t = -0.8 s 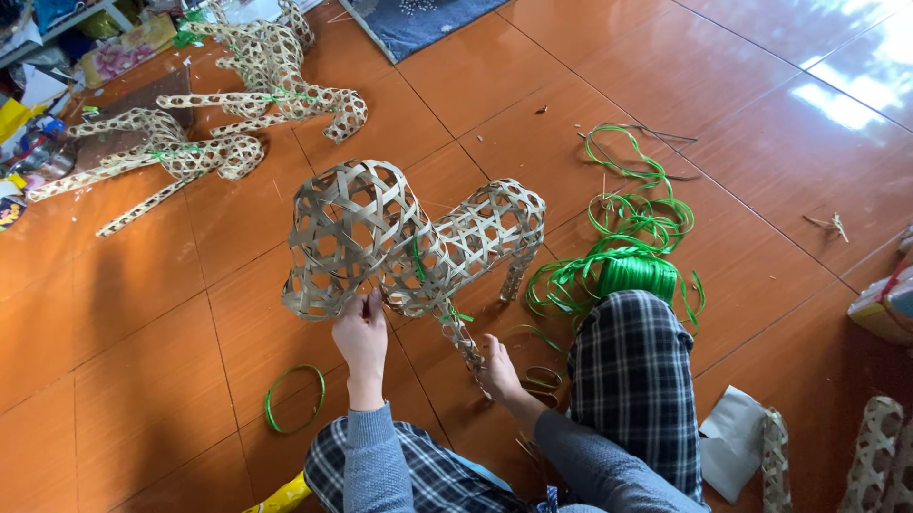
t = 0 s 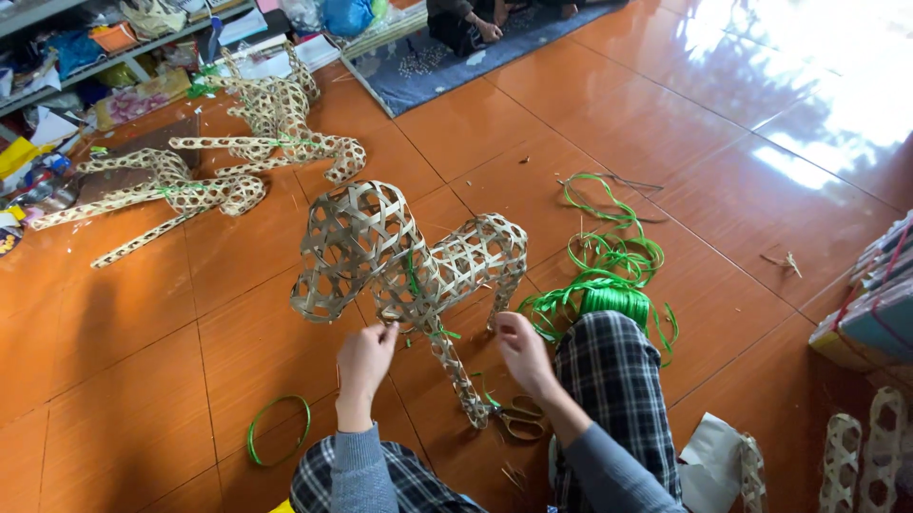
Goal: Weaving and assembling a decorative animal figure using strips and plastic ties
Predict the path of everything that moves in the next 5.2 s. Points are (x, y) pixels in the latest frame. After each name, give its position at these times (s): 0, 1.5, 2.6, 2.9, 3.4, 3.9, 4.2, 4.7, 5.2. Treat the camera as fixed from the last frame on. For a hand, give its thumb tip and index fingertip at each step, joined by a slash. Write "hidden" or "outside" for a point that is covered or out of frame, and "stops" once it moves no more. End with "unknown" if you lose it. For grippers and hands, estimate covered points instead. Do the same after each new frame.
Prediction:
woven bamboo animal figure: (425, 278) (425, 278) (410, 278) (411, 282) (410, 290) (330, 335) stops
left hand: (399, 327)/(394, 355) (377, 347)/(375, 347) (405, 337)/(371, 323) (401, 331)/(375, 322) (392, 330)/(371, 326) (369, 358)/(344, 339) (417, 343)/(416, 339) (620, 393)/(624, 372) (609, 397)/(616, 369)
right hand: (501, 342)/(496, 314) (534, 321)/(528, 313) (416, 232)/(405, 226) (419, 234)/(405, 227) (439, 232)/(432, 230) (582, 327)/(609, 298) (639, 499)/(633, 504) outside outside

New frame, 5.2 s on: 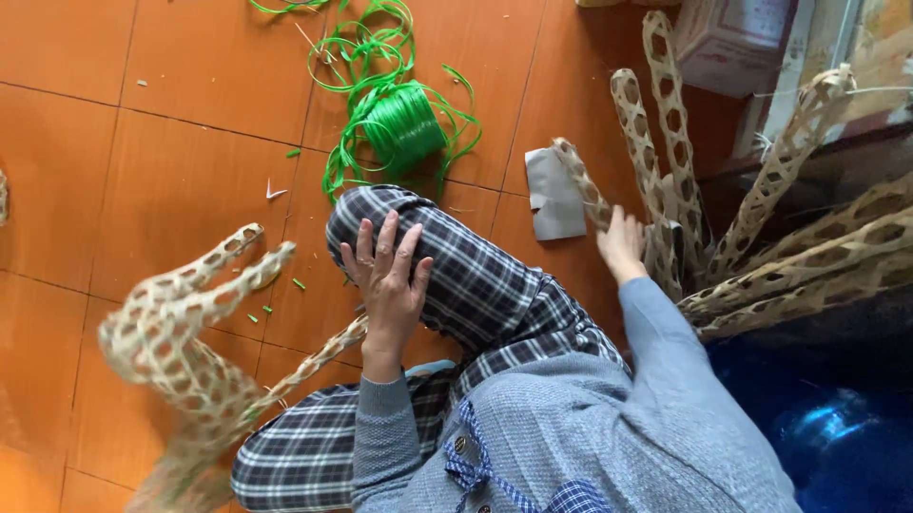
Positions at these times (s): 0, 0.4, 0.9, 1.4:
long woven bamboo tube: (675, 135) (675, 135) (681, 106) (624, 115)
woven bamboo tube: (645, 168) (596, 175) (601, 193) (601, 193)
right hand: (600, 231)/(618, 205) (588, 209)/(602, 178) (664, 175)/(693, 167) (629, 197)/(650, 185)

